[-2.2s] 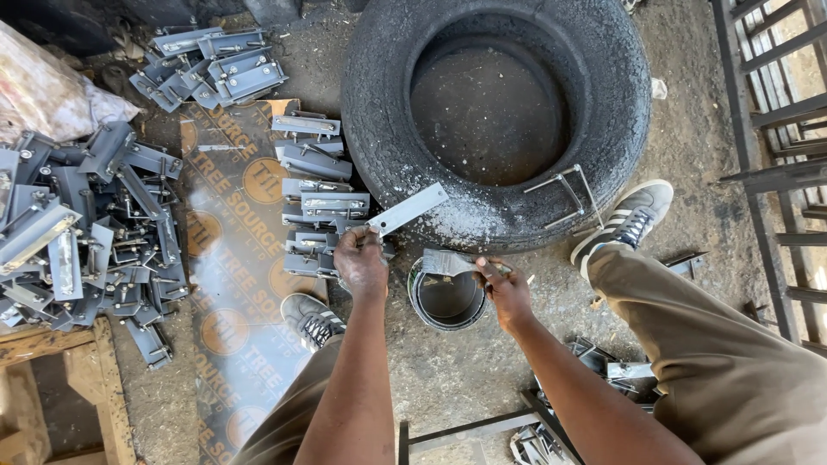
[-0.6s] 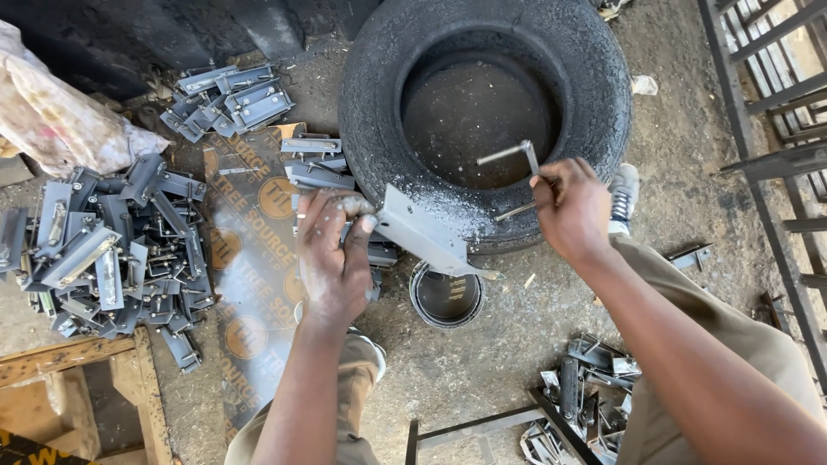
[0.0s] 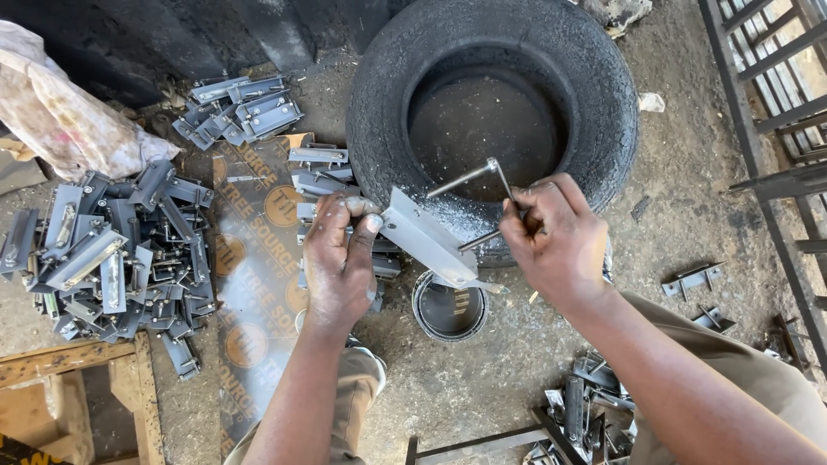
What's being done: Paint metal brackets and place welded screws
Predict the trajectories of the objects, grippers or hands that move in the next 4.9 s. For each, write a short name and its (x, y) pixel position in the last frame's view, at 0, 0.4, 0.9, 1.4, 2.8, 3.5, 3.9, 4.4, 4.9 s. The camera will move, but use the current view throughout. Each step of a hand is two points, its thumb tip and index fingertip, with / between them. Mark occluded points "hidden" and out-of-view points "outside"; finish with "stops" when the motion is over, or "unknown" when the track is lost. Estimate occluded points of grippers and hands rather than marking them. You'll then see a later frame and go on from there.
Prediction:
gray metal angle bracket: (428, 239) (421, 240) (421, 239) (424, 236) (414, 241) (408, 256) (399, 260) (407, 266) (430, 248)
U-shaped welded screw pair: (505, 190) (490, 206) (488, 203) (490, 198) (474, 227) (450, 241) (450, 232) (449, 230) (456, 202)
right hand: (518, 200)/(521, 205) (504, 211)/(505, 219) (500, 210)/(497, 218) (503, 205)/(502, 214) (489, 239)/(447, 196) (474, 255)/(432, 213) (455, 244)/(456, 222) (460, 237)/(450, 226) (479, 226)/(476, 210)

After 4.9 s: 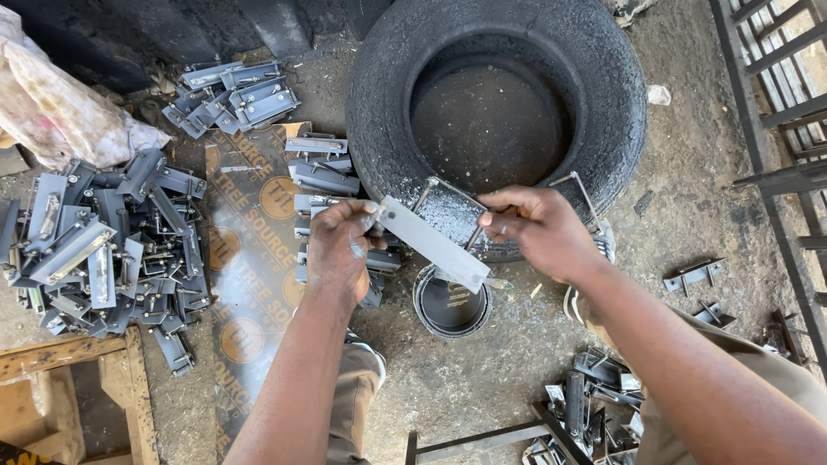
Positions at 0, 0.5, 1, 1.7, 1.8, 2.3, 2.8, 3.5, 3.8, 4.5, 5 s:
gray metal angle bracket: (433, 244) (464, 249) (470, 245) (456, 251) (455, 256) (440, 267) (431, 275) (437, 269) (444, 248) (432, 226) (431, 229)
U-shaped welded screw pair: (461, 196) (478, 190) (486, 186) (481, 195) (484, 201) (470, 227) (462, 241) (452, 259) (445, 259) (430, 260) (435, 263)
U-shaped welded screw pair: (585, 196) (585, 196) (585, 196) (585, 196) (585, 196) (585, 196) (585, 196) (585, 196) (573, 193) (546, 157) (479, 211)
left hand: (372, 212)/(382, 210) (405, 224)/(412, 233) (418, 227)/(419, 232) (396, 216)/(408, 217) (399, 217)/(411, 218) (391, 221)/(401, 225) (397, 224)/(406, 229) (396, 217)/(408, 222) (398, 214)/(408, 221) (396, 203)/(405, 205) (388, 197)/(399, 198)
right hand: (486, 221)/(481, 205) (510, 208)/(498, 198) (516, 204)/(507, 189) (505, 214)/(506, 215) (512, 225)/(513, 222) (489, 245)/(491, 241) (485, 262)/(481, 257) (475, 264)/(456, 261) (544, 214)/(540, 204) (547, 180)/(550, 175) (493, 247)/(504, 223)

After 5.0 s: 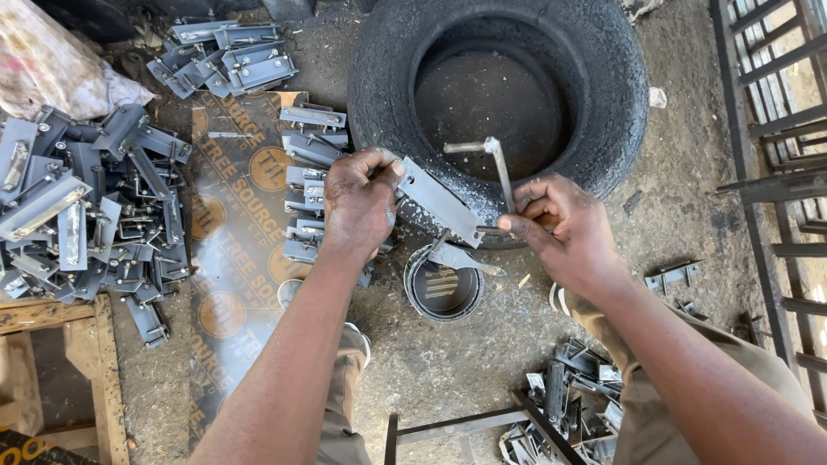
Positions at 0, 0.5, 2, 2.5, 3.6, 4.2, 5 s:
gray metal angle bracket: (439, 203) (441, 207) (456, 225) (449, 201) (464, 190) (488, 178) (474, 177)
U-shaped welded screw pair: (441, 238) hidden hidden (438, 226) hidden (467, 145) (462, 166)
U-shaped welded screw pair: (503, 178) (476, 200) (476, 217) (467, 200) (477, 184) (490, 188) (473, 185)
left hand: (398, 167)/(409, 169) (405, 172)/(416, 179) (427, 190)/(441, 199) (418, 164)/(429, 172) (448, 173)/(454, 185) (397, 157)/(403, 156) (456, 163)/(438, 163)
right hand: (504, 223)/(515, 201) (488, 235)/(496, 217) (477, 255)/(455, 198) (462, 239)/(470, 179) (465, 227)/(490, 190) (486, 218)/(496, 187) (453, 229)/(450, 193)

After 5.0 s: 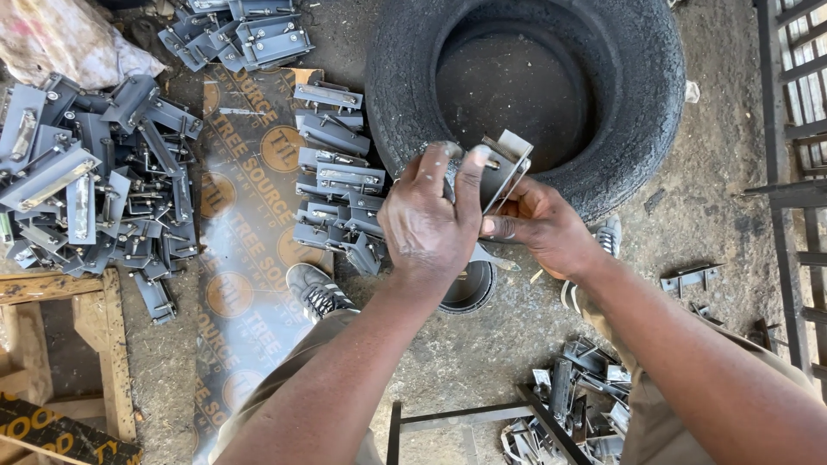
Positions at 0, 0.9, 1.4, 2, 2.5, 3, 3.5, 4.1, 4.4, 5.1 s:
gray metal angle bracket: (498, 172) (490, 173) (465, 229) (454, 206) (467, 216) (476, 222) (474, 222) (487, 225) (488, 230) (504, 230)
paintbrush with gray paint: (488, 258) (481, 257) (492, 259) (648, 167) (632, 197) (641, 212) (615, 212) (647, 194) (620, 203) (672, 181)
U-shaped welded screw pair: (486, 160) (499, 157) (480, 217) (471, 196) (491, 205) (500, 220) (500, 218) (508, 225) hidden hidden
U-shaped welded screw pair: (508, 185) (510, 186) (499, 253) hidden hidden hidden hidden hidden hidden (526, 244)
left hand: (482, 156)/(461, 155) (488, 181)/(483, 159) (474, 256)/(477, 235) (471, 218)/(471, 210) (489, 231)/(495, 219) (487, 243)/(503, 231) (501, 235)/(506, 225) (502, 241)/(508, 231) (514, 246)/(511, 235) (505, 233)/(497, 223)
right hand: (472, 225)/(470, 187) (494, 261)/(498, 232) (500, 273)/(509, 254) (747, 108)/(723, 146) (661, 126)/(639, 156) (661, 134)/(652, 181) (630, 158)/(621, 186) (693, 108)/(669, 159) (657, 114)/(636, 165) (764, 108)/(723, 146)

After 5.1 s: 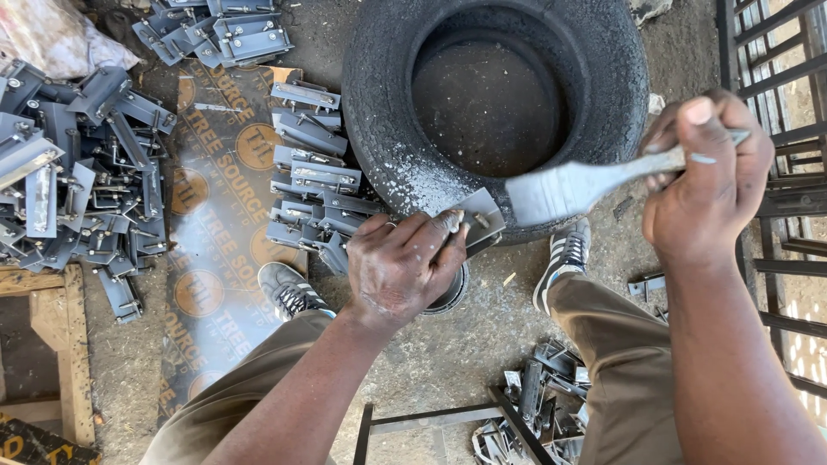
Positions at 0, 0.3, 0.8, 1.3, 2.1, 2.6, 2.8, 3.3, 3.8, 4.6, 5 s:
gray metal angle bracket: (463, 222) (466, 225) (337, 203) (186, 125) (396, 190) (417, 209) (409, 246) (421, 208) (386, 228) (418, 234) (420, 231)
paintbrush with gray paint: (611, 174) (561, 167) (507, 172) (509, 160) (515, 249) (519, 297) (464, 243) (471, 230) (501, 210) (475, 252) (488, 240)
left hand: (464, 225)/(457, 216) (461, 225)/(455, 218) (354, 175)/(358, 179) (270, 121)/(262, 115) (483, 242)/(487, 239) (490, 242)/(487, 245) (403, 277)/(416, 279) (413, 230)/(426, 224) (361, 229)/(385, 236) (413, 222)/(406, 263) (419, 238)/(400, 259)
right hand: (698, 110)/(664, 145) (657, 140)/(625, 146) (556, 139)/(546, 165) (555, 132)/(542, 149) (471, 239)/(470, 264) (468, 240)/(458, 248) (446, 249)/(455, 270) (453, 243)/(465, 258) (473, 223)/(458, 216) (440, 240)/(428, 235) (440, 257)/(431, 215)

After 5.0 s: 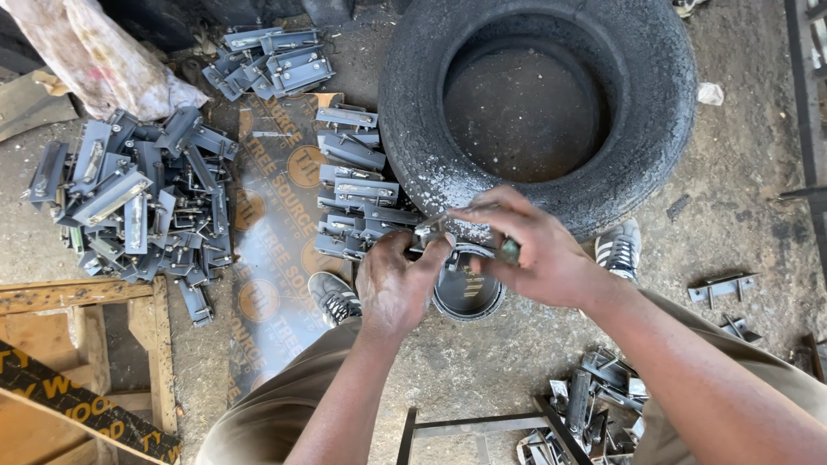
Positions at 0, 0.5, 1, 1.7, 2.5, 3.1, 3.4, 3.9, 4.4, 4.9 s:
gray metal angle bracket: (446, 240) (458, 252) (463, 244) (456, 249) (458, 254) (465, 256) (469, 253) (471, 209) (453, 208) (450, 200)
paintbrush with gray paint: (510, 248) (552, 216) (564, 217) (549, 227) (560, 224) (547, 231) (553, 230) (630, 160) (572, 153) (589, 155)
U-shaped welded screw pair: hidden hidden hidden hidden hidden hidden hidden (476, 232) (451, 232) (447, 223)
U-shaped welded screw pair: hidden hidden hidden hidden hidden hidden hidden (477, 212) (459, 209) (451, 205)
left hand: (445, 247)/(430, 267) (478, 261)/(456, 265) (434, 239)/(448, 255) (456, 265)/(430, 228) (466, 268)/(450, 245) (451, 279)/(449, 242) (457, 283)/(446, 243) (451, 248)/(421, 191) (426, 240)/(405, 182) (415, 236)/(406, 202)
right hand: (464, 265)/(455, 226) (465, 293)/(470, 232) (471, 275)/(488, 241) (461, 278)/(472, 252) (470, 277)/(485, 247) (470, 286)/(482, 249) (475, 285)/(481, 246) (669, 97)/(618, 126) (626, 126)/(601, 145) (629, 134)/(630, 157)

